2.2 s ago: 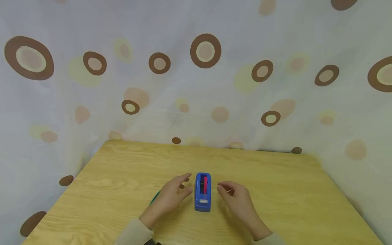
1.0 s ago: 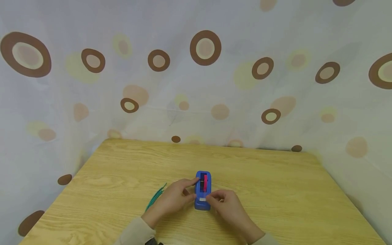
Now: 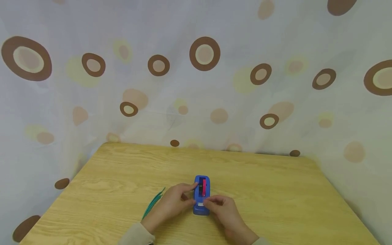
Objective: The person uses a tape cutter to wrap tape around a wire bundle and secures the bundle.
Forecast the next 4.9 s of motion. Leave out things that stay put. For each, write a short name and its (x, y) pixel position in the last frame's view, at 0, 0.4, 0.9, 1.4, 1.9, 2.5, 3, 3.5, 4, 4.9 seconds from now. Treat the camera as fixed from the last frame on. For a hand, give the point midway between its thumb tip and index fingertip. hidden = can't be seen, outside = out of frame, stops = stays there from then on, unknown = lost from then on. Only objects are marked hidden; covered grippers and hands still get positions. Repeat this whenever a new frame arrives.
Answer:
strip of clear tape: (204, 200) (204, 200) (204, 199) (204, 200) (204, 202) (204, 203) (204, 204) (205, 205) (205, 207) (205, 208)
right hand: (208, 198) (208, 197) (208, 196) (208, 198) (209, 199) (208, 204) (208, 208) (209, 208) (208, 210) (209, 212)

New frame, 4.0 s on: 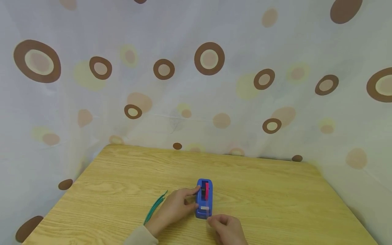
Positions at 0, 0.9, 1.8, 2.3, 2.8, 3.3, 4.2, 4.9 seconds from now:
left hand: (205, 193) (205, 193) (204, 193) (204, 193) (205, 193) (204, 193) (181, 193) (168, 198)

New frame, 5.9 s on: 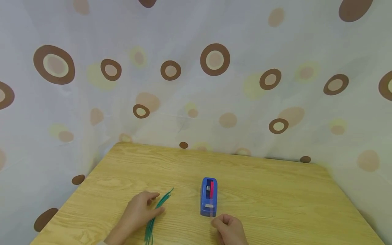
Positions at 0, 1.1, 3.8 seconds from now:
green wire bundle: (152, 219) (153, 214) (157, 207)
left hand: (169, 199) (167, 203) (163, 208)

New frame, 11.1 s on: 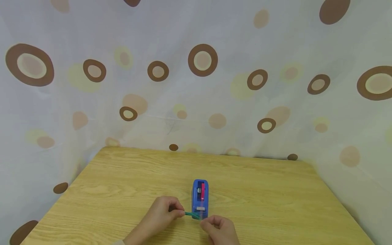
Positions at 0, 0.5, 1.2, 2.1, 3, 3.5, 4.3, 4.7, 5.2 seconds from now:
green wire bundle: (186, 213) (189, 213) (192, 212) (197, 213) (199, 213) stops
left hand: (190, 209) (193, 208) (197, 208) (201, 209) (204, 209) stops

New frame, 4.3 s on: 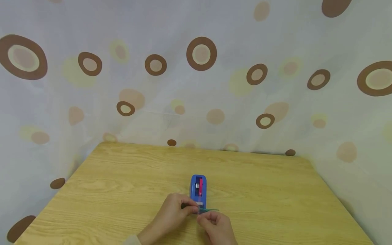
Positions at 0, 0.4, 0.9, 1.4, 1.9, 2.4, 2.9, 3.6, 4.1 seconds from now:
right hand: (202, 214) (202, 215) (202, 215) (203, 215) (203, 215) (203, 216) (203, 217) (203, 215) (205, 200)

